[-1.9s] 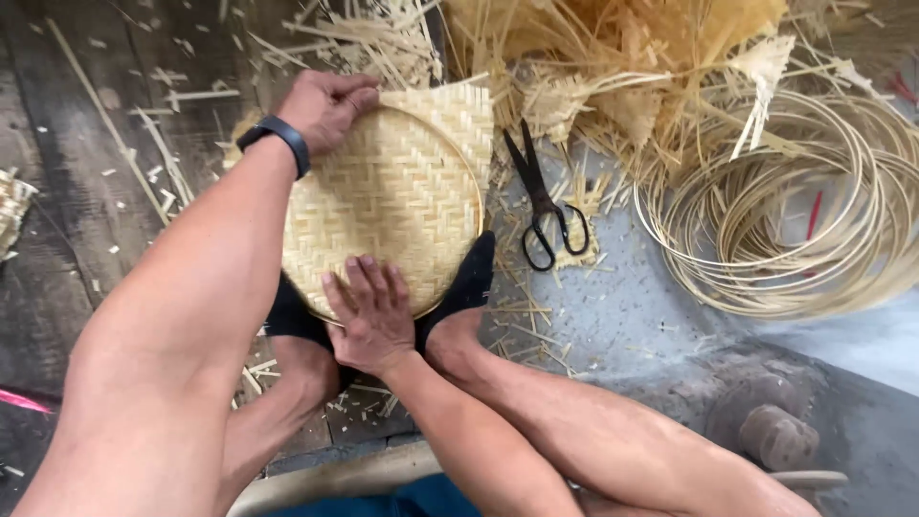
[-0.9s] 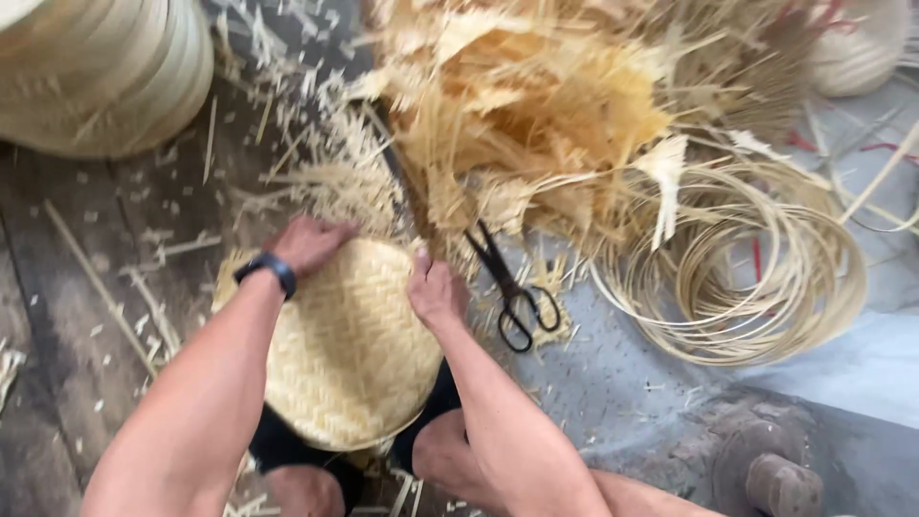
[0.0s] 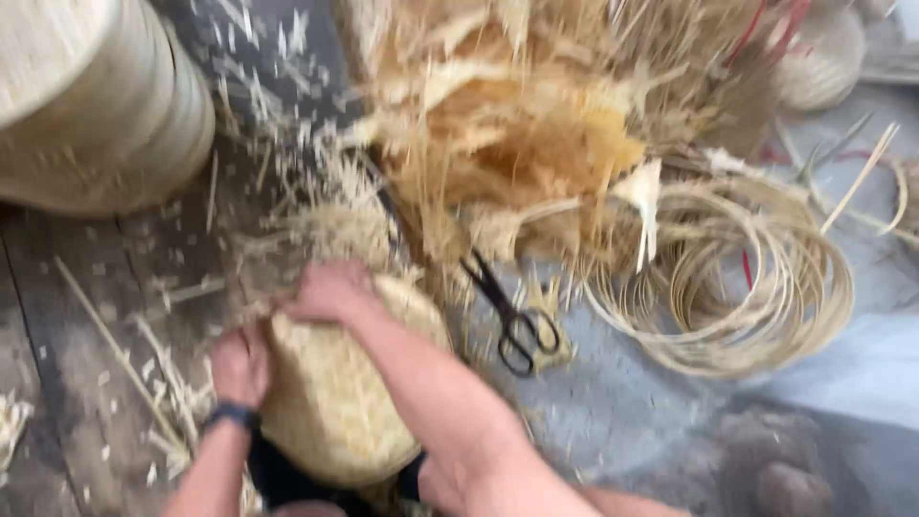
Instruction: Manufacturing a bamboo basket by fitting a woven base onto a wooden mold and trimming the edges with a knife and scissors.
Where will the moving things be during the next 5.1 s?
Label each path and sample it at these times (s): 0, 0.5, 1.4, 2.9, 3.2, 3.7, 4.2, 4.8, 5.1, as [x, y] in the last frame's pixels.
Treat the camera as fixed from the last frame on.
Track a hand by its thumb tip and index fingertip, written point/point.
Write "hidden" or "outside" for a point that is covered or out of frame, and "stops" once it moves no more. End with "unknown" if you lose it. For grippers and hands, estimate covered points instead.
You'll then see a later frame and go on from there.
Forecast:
round woven bamboo basket: [349, 381] [349, 369] [364, 484] [329, 419] [338, 399] [342, 401] [346, 404] [349, 408] [356, 412]
black scissors: [508, 316] [508, 316] [508, 316] [487, 318] [489, 328] [447, 340] [430, 320] [442, 316] [412, 316]
left hand: [253, 319]/[253, 323] [244, 313]/[250, 339] [244, 448]/[219, 447] [350, 354]/[275, 366] [401, 392]/[355, 338] [396, 389]/[362, 343] [397, 399]/[362, 347] [381, 443]/[388, 374] [379, 447]/[392, 378]
right hand: [261, 309]/[311, 311] [300, 357]/[299, 337] [461, 409]/[447, 407] [504, 362]/[517, 340] [502, 379]/[510, 354] [458, 378]/[484, 362] [457, 347]/[472, 332] [479, 339]/[490, 332] [443, 349]/[462, 295]

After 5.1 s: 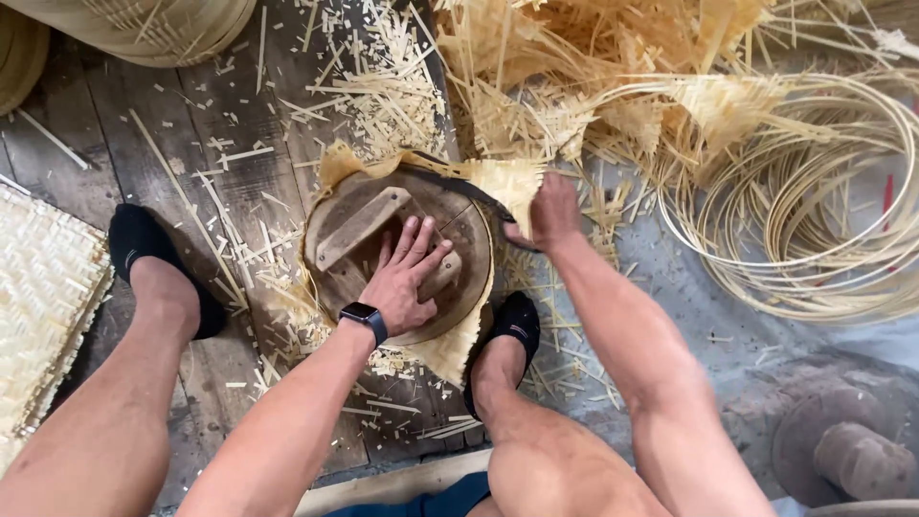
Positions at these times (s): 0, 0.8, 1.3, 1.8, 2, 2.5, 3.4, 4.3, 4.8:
round woven bamboo basket: [399, 256] [391, 257] [393, 259] [380, 263] [383, 260] [384, 257] stops
round wooden mold: [398, 256] [391, 257] [395, 260] [381, 265] [382, 262] [384, 258] stops
black scissors: [491, 204] [512, 208] [519, 212] [490, 208] [468, 195] [469, 190] [486, 199] [499, 199] [496, 197]
left hand: [429, 307]/[449, 244] [440, 311]/[414, 236] [418, 328]/[424, 252] [452, 263]/[378, 212] [454, 262]/[380, 212] [451, 291]/[401, 215] [408, 319]/[428, 256] [444, 307]/[407, 236] [427, 326]/[415, 248]
right hand: [510, 230]/[542, 174] [539, 227]/[554, 228] [532, 221]/[550, 215] [521, 229]/[539, 214] [484, 220]/[513, 195] [507, 204]/[519, 190] [514, 229]/[529, 191] [531, 230]/[544, 208] [537, 210]/[545, 205]

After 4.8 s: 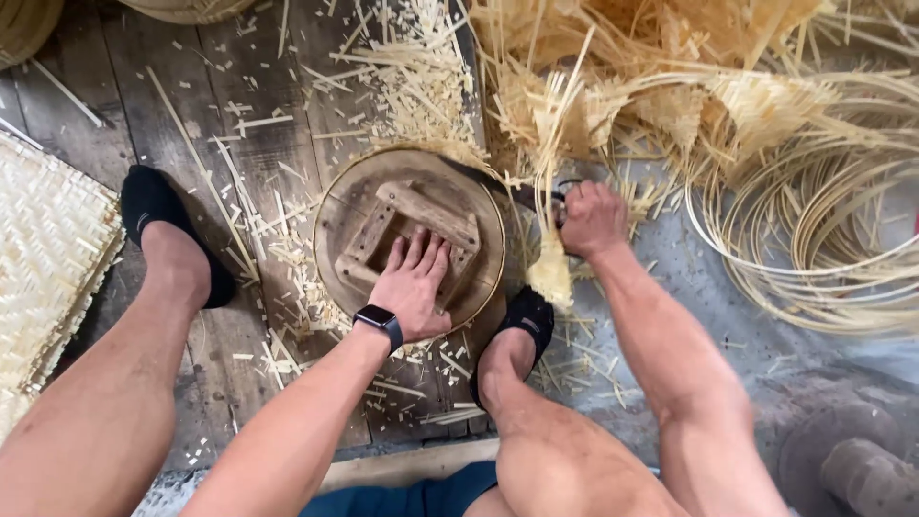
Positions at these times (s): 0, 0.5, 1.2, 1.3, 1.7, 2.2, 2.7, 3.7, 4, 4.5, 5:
round woven bamboo basket: [409, 241] [412, 245] [412, 249] [412, 250] [412, 252] [423, 248] [434, 254] [425, 263] [419, 268] [402, 265] [420, 257]
round wooden mold: [409, 241] [412, 245] [412, 253] [411, 254] [411, 256] [421, 265] stops
black scissors: [524, 194] [546, 210] [505, 186] [480, 175] [538, 106] [614, 195] [605, 228] stops
woven bamboo offcut strip: [549, 194] [549, 194] [553, 214] [534, 191] [552, 152] [635, 148] [645, 125] [645, 125] [645, 125] hidden hidden
left hand: [448, 319]/[441, 240] [420, 333]/[443, 260] [399, 328]/[439, 276] [396, 327]/[438, 276] [398, 331]/[440, 277] [447, 256]/[445, 258] [508, 174]/[483, 178] [382, 188]/[371, 185] [352, 231]/[331, 227] [320, 294]/[319, 290] [422, 360]/[418, 354]
right hand: [566, 209]/[574, 205] [564, 211]/[588, 216] [565, 180]/[564, 181] [535, 184]/[549, 180] [563, 135]/[597, 145] [624, 230]/[644, 228] [511, 251]/[517, 246] [800, 78]/[784, 65] [777, 105]/[907, 41] [789, 59]/[836, 47] [526, 287]/[533, 276]

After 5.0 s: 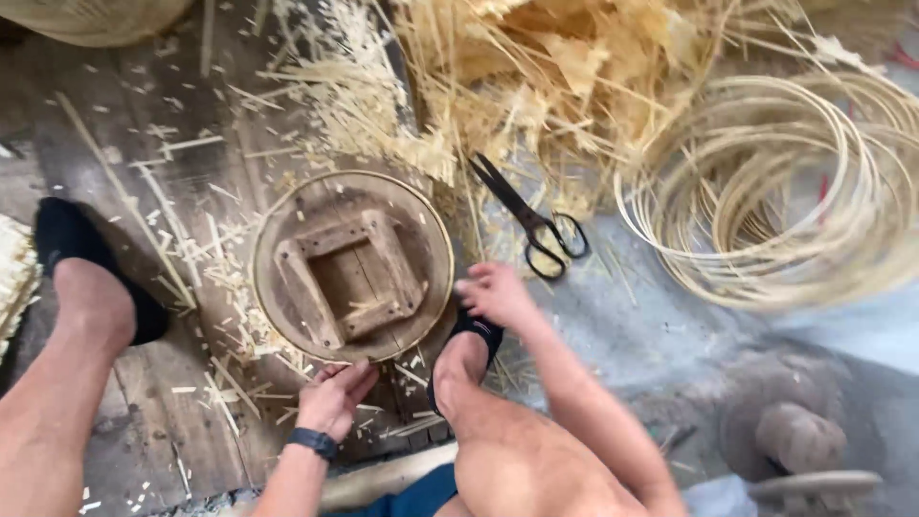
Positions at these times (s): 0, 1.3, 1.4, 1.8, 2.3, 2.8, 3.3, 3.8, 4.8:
round woven bamboo basket: [352, 267] [350, 272] [351, 271] [358, 270] [316, 278] [282, 201] [286, 217] [309, 242] hidden
round wooden mold: [350, 271] [350, 271] [350, 271] [350, 271] [330, 259] [442, 298] hidden hidden [334, 270]
bundle of bamboo hoops: [768, 191] [875, 266] [867, 270] [729, 355] stops
left hand: [362, 371]/[358, 365] [364, 369]/[359, 366] [365, 369]/[357, 364] [363, 364]/[357, 365] [332, 367]/[286, 356] [169, 302]/[180, 277] [117, 190]/[123, 190] [366, 353]/[374, 301] unknown
right hand: [461, 288]/[468, 276] [716, 306]/[730, 313] [712, 308]/[722, 313] [553, 308]/[565, 292] [242, 298]/[296, 223] [441, 244]/[398, 237] [446, 283]/[392, 293] [438, 310]/[429, 316] [473, 301]/[471, 301]

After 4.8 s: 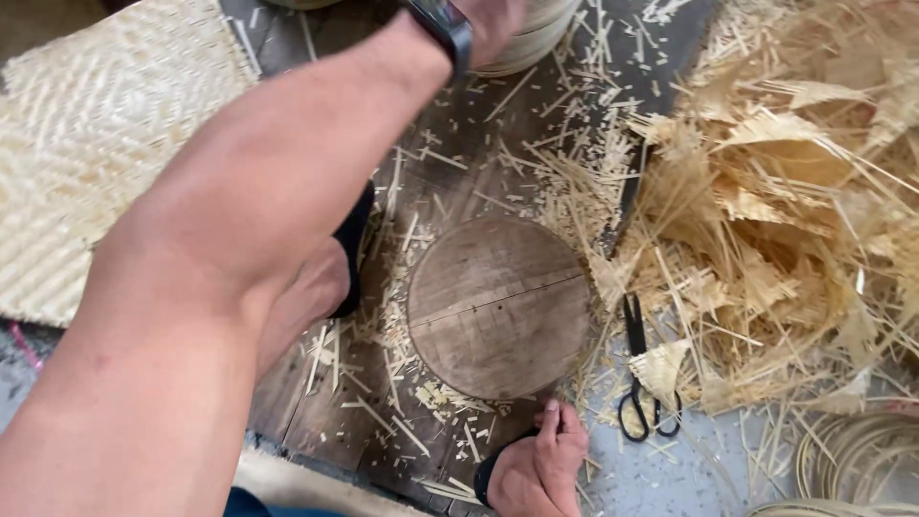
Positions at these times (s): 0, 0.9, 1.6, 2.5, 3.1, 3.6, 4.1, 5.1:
stack of square woven mats: [101, 136] [101, 136] [48, 194] outside [3, 291] [33, 300] [16, 319] [50, 281]
square woven bamboo mat: hidden hidden hidden hidden hidden hidden [22, 295] outside
right hand: [553, 405]/[546, 403] [555, 411]/[548, 410] [563, 398]/[560, 402] [587, 376]/[582, 383] [594, 397]/[591, 398] [597, 386]/[596, 387] [600, 401]/[600, 400] [586, 417]/[588, 414]

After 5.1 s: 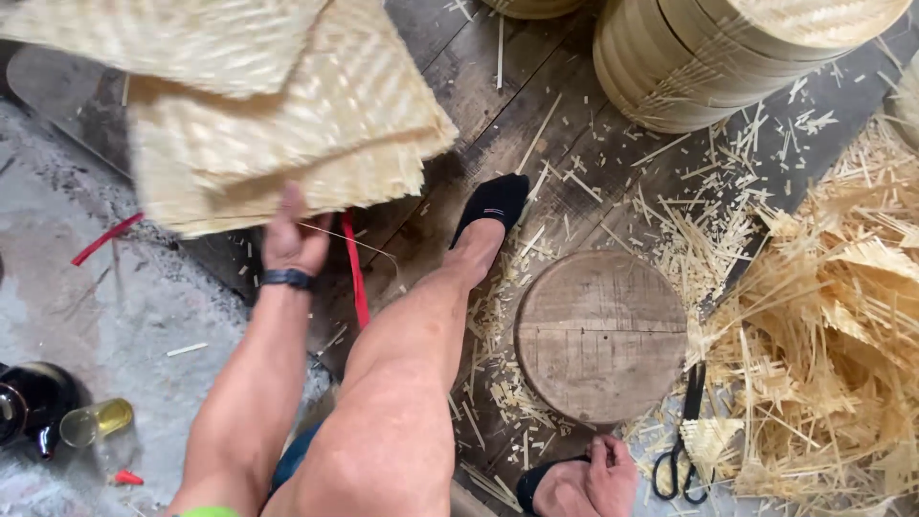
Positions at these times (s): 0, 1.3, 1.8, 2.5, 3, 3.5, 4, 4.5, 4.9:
stack of square woven mats: [280, 122] [590, 176] stops
square woven bamboo mat: [179, 32] hidden [618, 312] [597, 308] [596, 303] [641, 360] [596, 316] [530, 270] [534, 272]
right hand: [595, 443]/[596, 441] [666, 424]/[645, 413] [632, 387]/[637, 382] [634, 382]/[658, 380] [571, 355]/[606, 322] [572, 364]/[603, 327] [642, 402]/[671, 387] outside outside

